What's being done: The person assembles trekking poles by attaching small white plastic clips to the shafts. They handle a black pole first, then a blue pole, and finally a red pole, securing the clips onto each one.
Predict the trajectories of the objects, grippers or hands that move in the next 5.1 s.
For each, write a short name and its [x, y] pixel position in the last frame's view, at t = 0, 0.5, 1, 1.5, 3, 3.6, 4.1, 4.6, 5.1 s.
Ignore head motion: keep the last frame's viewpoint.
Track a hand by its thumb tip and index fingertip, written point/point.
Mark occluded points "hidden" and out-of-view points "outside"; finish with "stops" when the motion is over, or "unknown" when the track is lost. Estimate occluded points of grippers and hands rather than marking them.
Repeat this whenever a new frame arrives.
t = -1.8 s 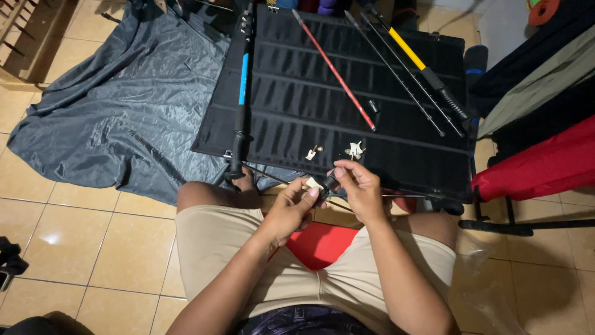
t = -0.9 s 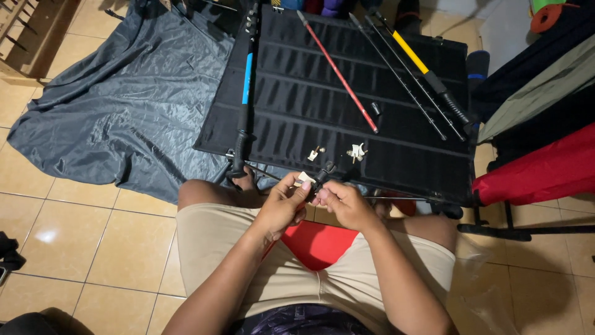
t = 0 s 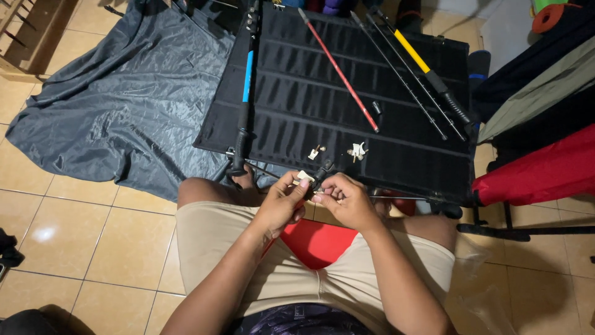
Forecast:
left hand: [305, 181]/[308, 182] [308, 179]/[310, 183] [305, 180]/[308, 183] [308, 179]/[310, 183] [306, 180]/[308, 182] [308, 182]/[310, 184] [305, 179]/[309, 183] [305, 169]/[311, 197] [304, 170]/[315, 192]
right hand: [316, 197]/[323, 189] [317, 190]/[318, 190] [321, 188]/[317, 199] [316, 191]/[317, 191] [311, 196]/[314, 191] [322, 190]/[319, 197] stops

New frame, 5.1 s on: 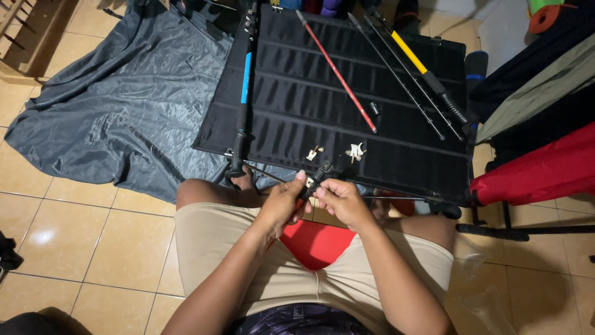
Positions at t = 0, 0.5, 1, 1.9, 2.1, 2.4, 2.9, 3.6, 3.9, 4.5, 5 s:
red pole section with black lock and white clip: [306, 193] [308, 193] [310, 195] [320, 205] [312, 193] [307, 191] [306, 190] [306, 190] [306, 190] [307, 191] [316, 204]
left hand: [302, 170]/[313, 192] [304, 179]/[309, 184] [305, 177]/[312, 201] [322, 181]/[327, 210] [306, 176]/[315, 200] [301, 178]/[309, 170] [298, 179]/[305, 170] [297, 179]/[305, 171] [297, 178]/[306, 171] [297, 178]/[306, 170] [312, 184]/[321, 204]
right hand: [317, 190]/[317, 197] [315, 191]/[317, 191] [318, 189]/[322, 182] [331, 200]/[308, 183] [318, 187]/[314, 178] [317, 187]/[318, 194] [313, 191]/[317, 189] [316, 192]/[318, 188] [316, 190]/[314, 199] [312, 193]/[313, 190] [327, 202]/[309, 171]

